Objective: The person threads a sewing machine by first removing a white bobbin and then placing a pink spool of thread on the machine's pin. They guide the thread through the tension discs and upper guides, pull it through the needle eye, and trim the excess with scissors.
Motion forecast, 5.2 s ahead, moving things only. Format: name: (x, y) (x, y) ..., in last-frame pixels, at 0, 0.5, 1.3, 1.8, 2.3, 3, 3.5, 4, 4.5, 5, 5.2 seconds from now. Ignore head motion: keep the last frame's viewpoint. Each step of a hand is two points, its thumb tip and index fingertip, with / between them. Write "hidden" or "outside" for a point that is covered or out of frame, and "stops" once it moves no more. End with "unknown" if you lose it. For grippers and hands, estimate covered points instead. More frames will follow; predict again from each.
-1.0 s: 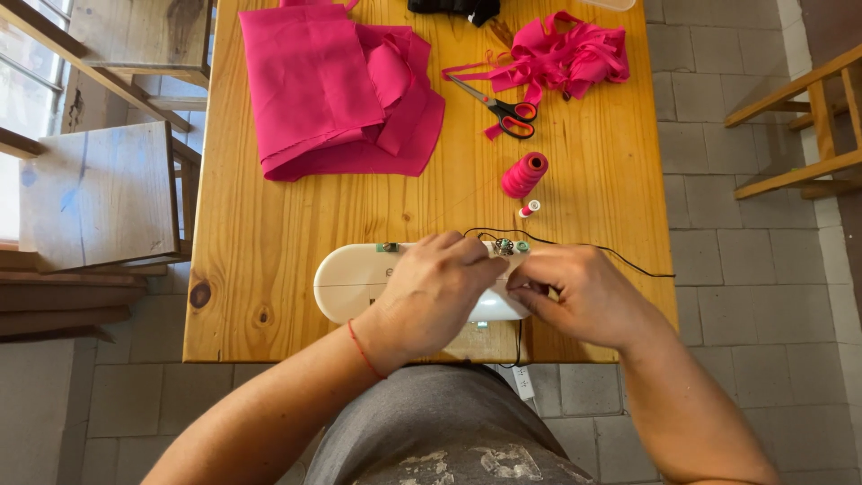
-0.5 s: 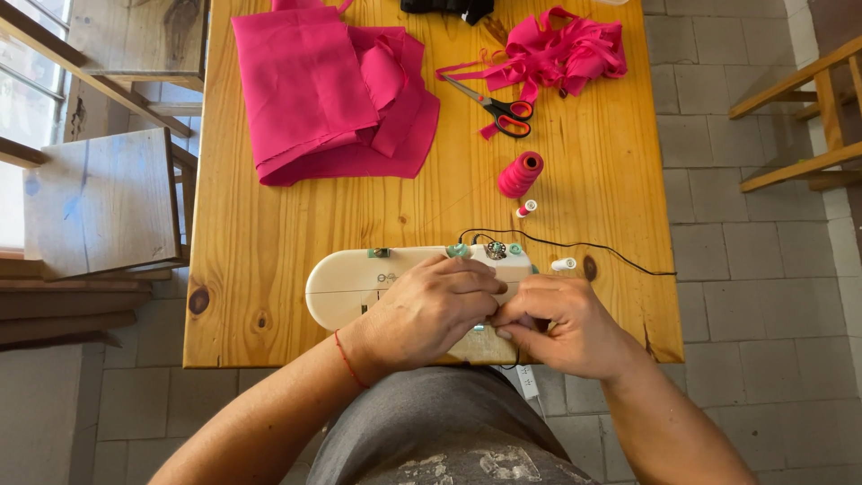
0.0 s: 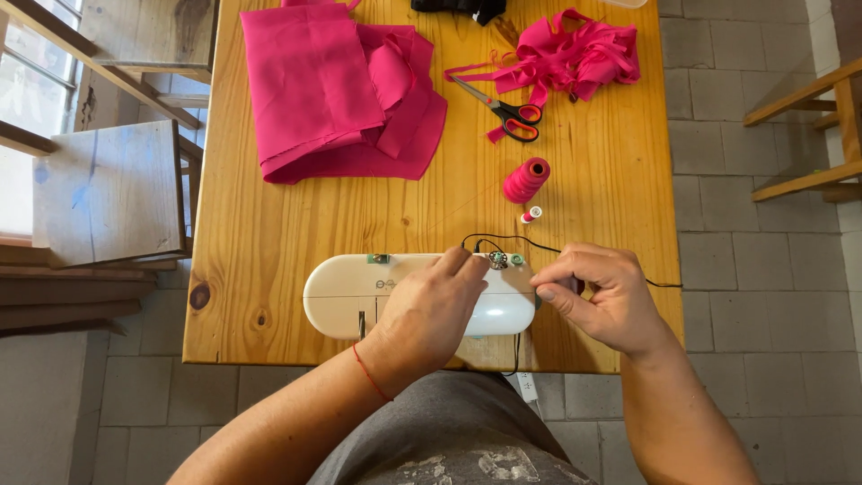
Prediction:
scissors with red and black handles: (502, 112) (502, 112) (502, 112) (502, 112) (494, 99) (593, 253) (613, 276) (618, 279) (613, 278) (651, 224) (607, 198)
left hand: (479, 286)/(481, 278) (468, 248)/(464, 256) (529, 251)/(527, 255) (481, 288)/(489, 298) (487, 278)/(494, 262) (487, 276)/(499, 251) (492, 280)/(499, 257) (488, 279)/(498, 257) (486, 271)/(497, 256) (483, 268)/(495, 253) (479, 269)/(497, 251)
right hand: (537, 286)/(532, 289) (536, 262)/(533, 262) (546, 230)/(547, 234) (534, 120)/(530, 118) (504, 109)/(496, 97) (617, 267)/(551, 251) (542, 278)/(552, 283) (546, 273)/(555, 281) (553, 275)/(549, 277) (619, 214)/(595, 200) (602, 193)/(592, 175)

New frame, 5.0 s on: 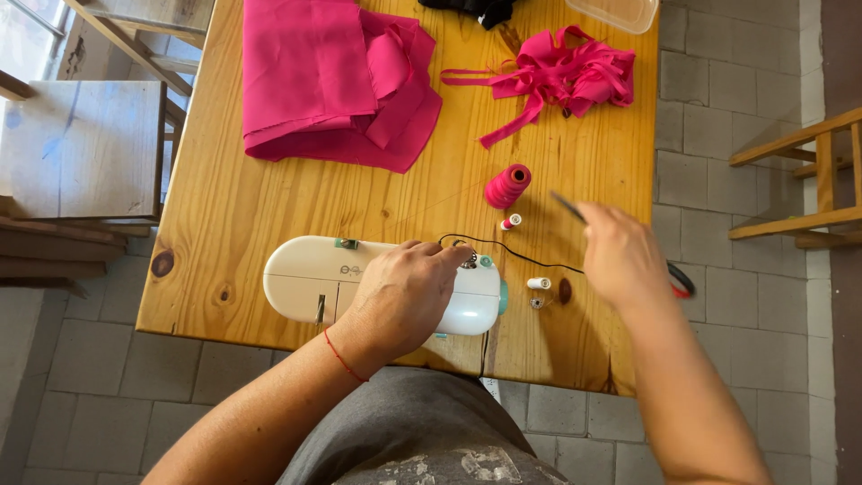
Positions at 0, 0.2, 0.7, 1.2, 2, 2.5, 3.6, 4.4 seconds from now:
scissors with red and black handles: (622, 245) (587, 216) (570, 211) (577, 228) stops
left hand: (450, 268)/(465, 255) (447, 269)/(467, 253) (447, 263)/(467, 253) (453, 265)/(463, 258) (455, 278)/(452, 280) (455, 280)/(448, 285) (458, 286)/(445, 296) (461, 295)/(454, 267)
right hand: (593, 232)/(573, 215) (582, 211)/(575, 193) (561, 205)/(567, 183) (487, 254)/(464, 242) (484, 277)/(481, 246) (491, 258)/(458, 248) (482, 230)/(457, 257) (477, 239)/(454, 264)

